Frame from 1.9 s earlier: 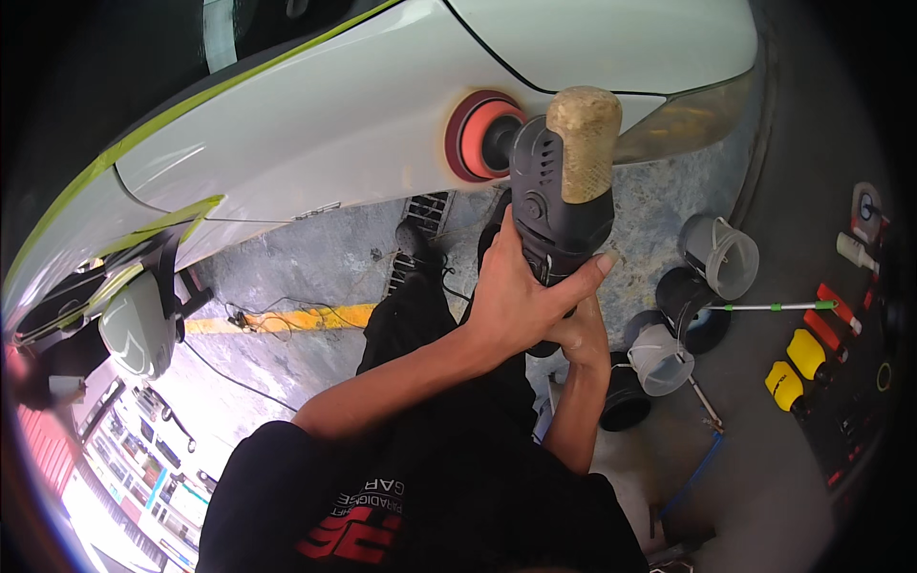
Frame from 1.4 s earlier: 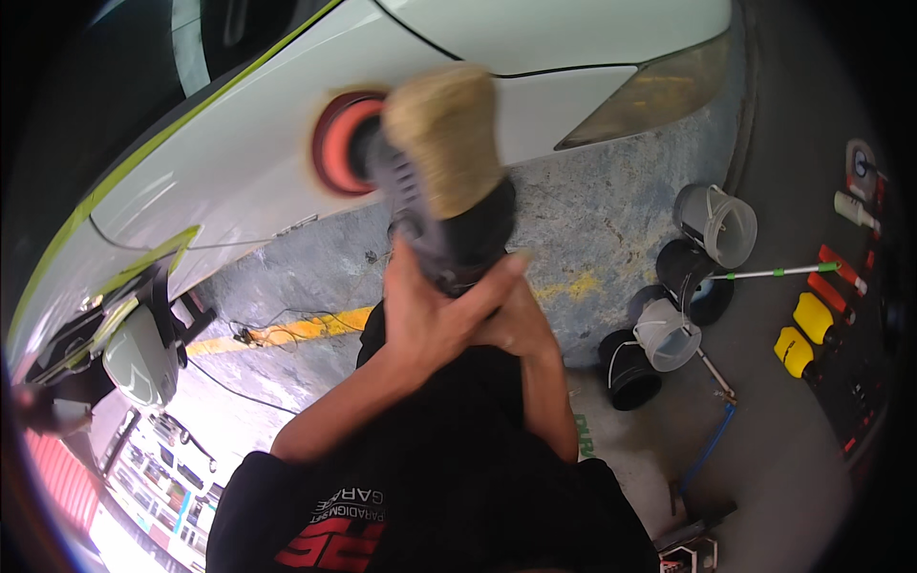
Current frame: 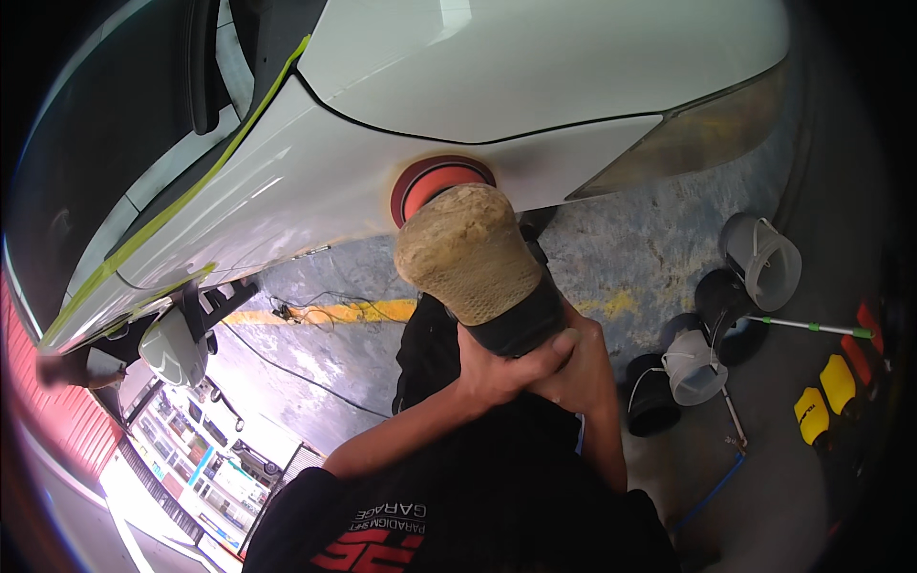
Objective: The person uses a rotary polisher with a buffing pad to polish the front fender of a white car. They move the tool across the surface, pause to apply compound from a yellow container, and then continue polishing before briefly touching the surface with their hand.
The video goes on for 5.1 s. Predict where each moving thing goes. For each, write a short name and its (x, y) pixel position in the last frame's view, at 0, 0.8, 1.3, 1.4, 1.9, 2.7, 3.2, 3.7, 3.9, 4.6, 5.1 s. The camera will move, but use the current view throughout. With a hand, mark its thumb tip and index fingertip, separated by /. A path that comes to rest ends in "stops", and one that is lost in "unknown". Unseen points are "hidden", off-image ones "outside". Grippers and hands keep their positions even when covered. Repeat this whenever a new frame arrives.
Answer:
black rotary polisher with orange buffing pad: (480, 272) (484, 283) (478, 282) (498, 280) (483, 284) (386, 299) (361, 286) (418, 235) (498, 221) (338, 295) (377, 286)
left hand: (567, 345)/(547, 293) (575, 341)/(540, 288) (536, 346)/(488, 282) (557, 344)/(507, 277) (565, 344)/(532, 292) (500, 338)/(474, 284) (431, 338)/(416, 286) (458, 323)/(444, 252) (499, 330)/(492, 237) (298, 329)/(309, 250) (363, 313)/(366, 233)
right hand: (511, 369)/(525, 279) (516, 368)/(519, 285) (477, 358)/(477, 304) (493, 359)/(497, 302) (502, 367)/(508, 290) (464, 368)/(455, 279) (402, 357)/(406, 294) (433, 342)/(433, 276) (476, 299)/(493, 233) (385, 320)/(358, 273) (403, 311)/(377, 276)

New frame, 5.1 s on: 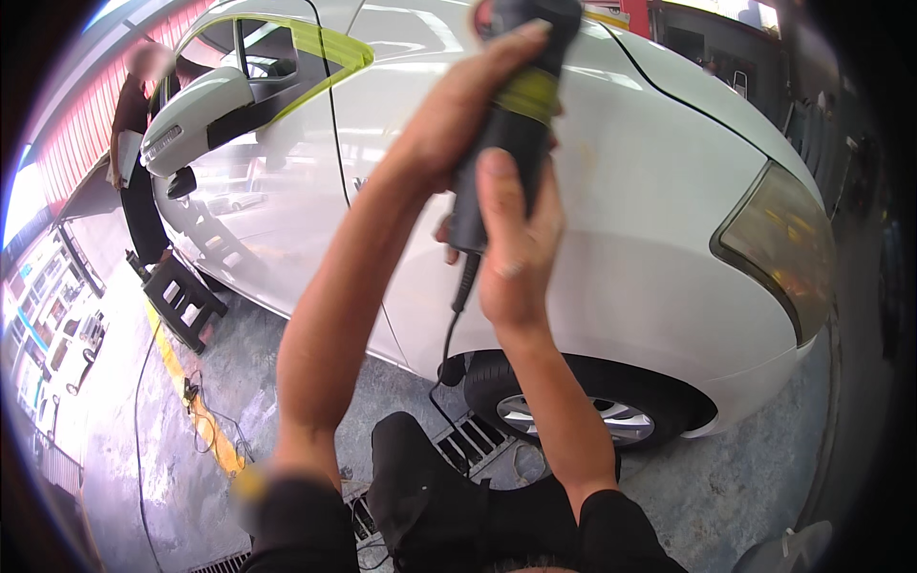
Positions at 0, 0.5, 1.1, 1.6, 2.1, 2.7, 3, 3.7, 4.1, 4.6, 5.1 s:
black rotary polisher with orange buffing pad: (524, 93) (436, 99) (408, 85) (447, 100) (449, 85) (553, 90) (560, 80) (649, 199) (679, 219) (428, 196) (682, 232)
left hand: (533, 35)/(549, 86) (399, 47)/(458, 66) (384, 40)/(438, 61) (433, 42)/(483, 86) (452, 30)/(495, 74) (589, 37)/(599, 94) (573, 17)/(584, 79) (680, 159)/(657, 197) (710, 196)/(693, 216) (385, 182)/(463, 175) (690, 230)/(675, 274)
right hand: (502, 152)/(489, 148) (439, 157)/(444, 150) (384, 144)/(407, 130) (428, 156)/(434, 151) (402, 139)/(433, 130) (481, 127)/(516, 114) (511, 112)/(534, 99) (609, 284)/(571, 253) (666, 330)/(632, 306) (419, 312)/(456, 262) (615, 354)/(613, 307)

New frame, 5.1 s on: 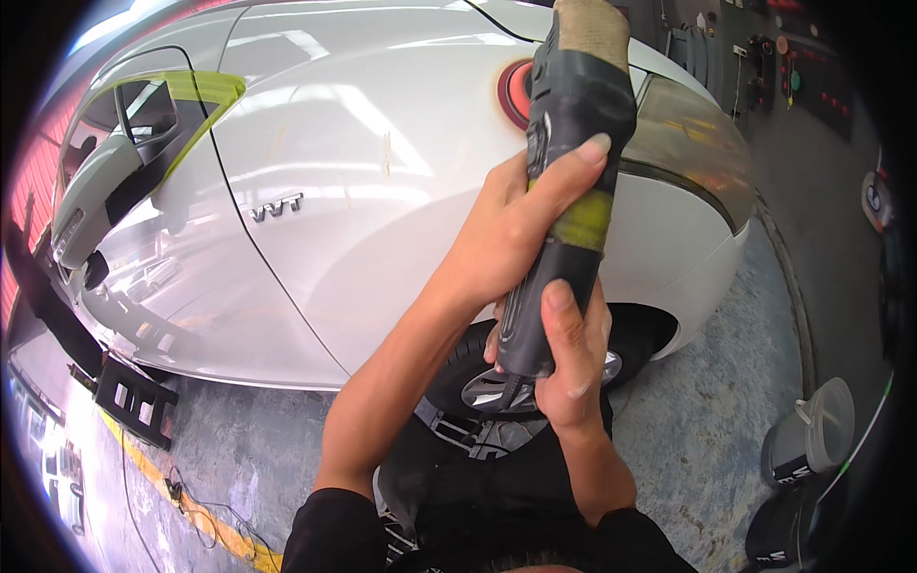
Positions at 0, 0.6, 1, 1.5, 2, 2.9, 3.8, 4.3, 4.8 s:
black rotary polisher with orange buffing pad: (576, 150) (357, 183) (557, 196) (345, 200) (600, 182) (600, 180) (296, 217) (504, 187) (524, 185)
left hand: (583, 143)/(583, 196) (385, 162)/(423, 185) (615, 168)/(559, 207) (408, 147)/(428, 191) (610, 138)/(564, 167) (650, 152)/(587, 172) (326, 195)/(363, 212) (532, 157)/(501, 183) (498, 157)/(486, 170)
right hand: (548, 284)/(532, 247) (416, 338)/(448, 259) (453, 351)/(492, 305) (346, 331)/(410, 265) (446, 368)/(516, 302) (495, 302)/(546, 269) (280, 311)/(342, 280) (393, 309)/(457, 277) (356, 340)/(428, 315)

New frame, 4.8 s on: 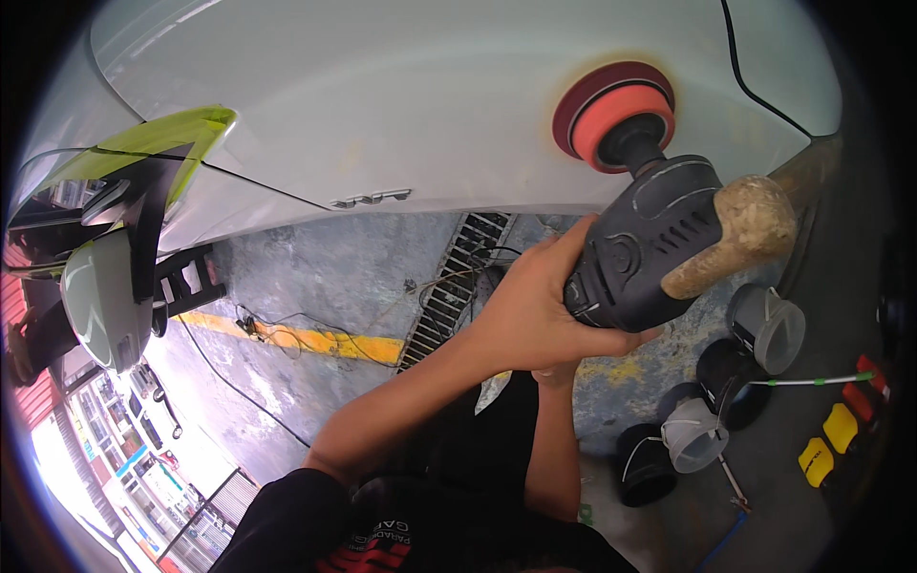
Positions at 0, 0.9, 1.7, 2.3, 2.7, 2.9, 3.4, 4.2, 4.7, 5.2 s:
black rotary polisher with orange buffing pad: (648, 236) (636, 223) (351, 258) (684, 235) (378, 244) (612, 209) (451, 236) (543, 237) (547, 217) (667, 215)
left hand: (640, 339)/(626, 228) (636, 336)/(610, 235) (472, 338)/(456, 236) (679, 341)/(644, 244) (515, 330)/(487, 230) (649, 334)/(624, 260) (589, 327)/(567, 261) (648, 332)/(621, 259) (682, 330)/(636, 262) (752, 331)/(712, 266)
right hand: (513, 330)/(544, 274) (531, 319)/(564, 262) (442, 333)/(463, 273) (552, 324)/(579, 267) (457, 332)/(487, 271) (545, 324)/(573, 266) (501, 346)/(525, 279) (550, 347)/(577, 270) (565, 371)/(592, 278) (636, 387)/(653, 308)

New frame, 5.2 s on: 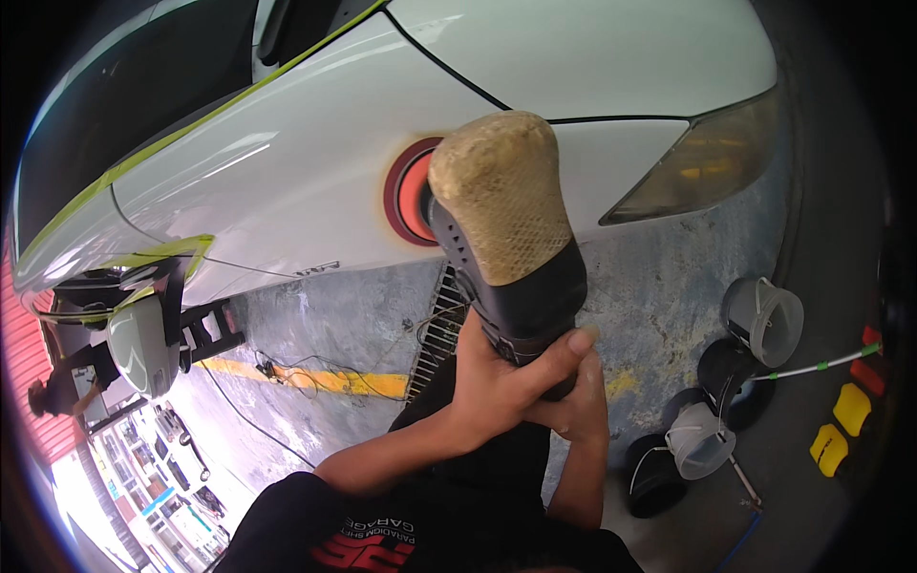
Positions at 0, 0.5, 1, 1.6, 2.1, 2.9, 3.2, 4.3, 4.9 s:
black rotary polisher with orange buffing pad: (509, 251) (467, 244) (442, 270) (385, 295) (607, 250) (564, 249) (600, 258) (425, 284) (588, 258)
left hand: (594, 342)/(560, 287) (535, 322)/(524, 294) (510, 337)/(501, 299) (462, 353)/(448, 296) (616, 337)/(600, 272) (615, 354)/(598, 310) (642, 359)/(621, 305) (523, 355)/(515, 323) (642, 350)/(619, 297)
right hand: (508, 396)/(527, 329) (474, 380)/(496, 313) (461, 363)/(484, 303) (419, 368)/(432, 316) (519, 359)/(543, 285) (526, 387)/(558, 310) (542, 395)/(583, 320) (468, 419)/(484, 328) (552, 399)/(583, 320)

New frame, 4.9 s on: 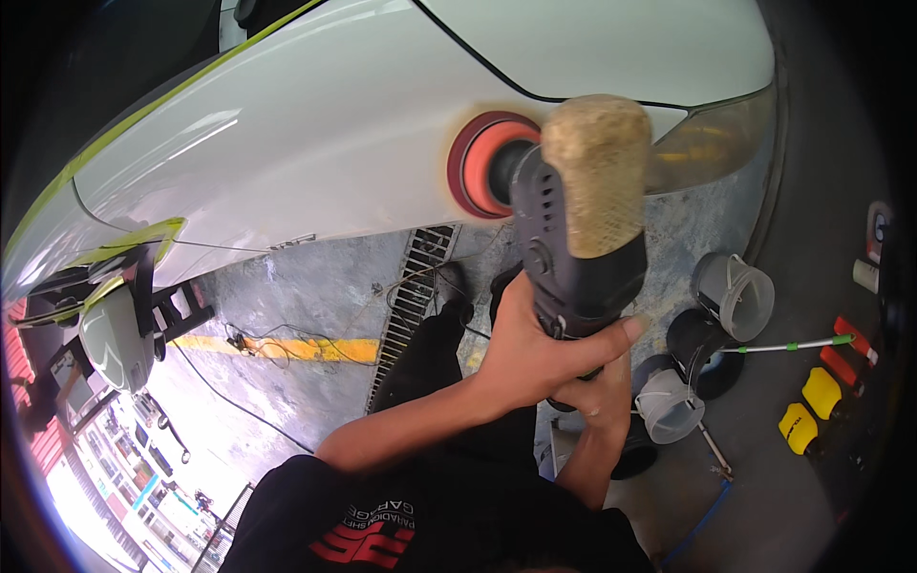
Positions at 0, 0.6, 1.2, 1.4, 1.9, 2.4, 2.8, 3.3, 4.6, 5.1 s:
black rotary polisher with orange buffing pad: (576, 236) (338, 286) (468, 273) (354, 287) (459, 284) (483, 277) (363, 290) (535, 239) (238, 533) (265, 458)
left hand: (630, 332)/(606, 277) (433, 338)/(419, 275) (479, 342)/(473, 276) (414, 337)/(409, 285) (454, 338)/(453, 272) (468, 339)/(466, 268) (421, 334)/(417, 284) (526, 337)/(533, 259) (152, 501)/(234, 473) (240, 466)/(302, 395)
right hand: (538, 375)/(567, 295) (403, 361)/(407, 290) (432, 339)/(440, 288) (381, 335)/(389, 280) (418, 330)/(424, 276) (451, 310)/(445, 274) (388, 327)/(394, 270) (471, 360)/(496, 285) outside/(338, 538) (376, 541)/(371, 499)

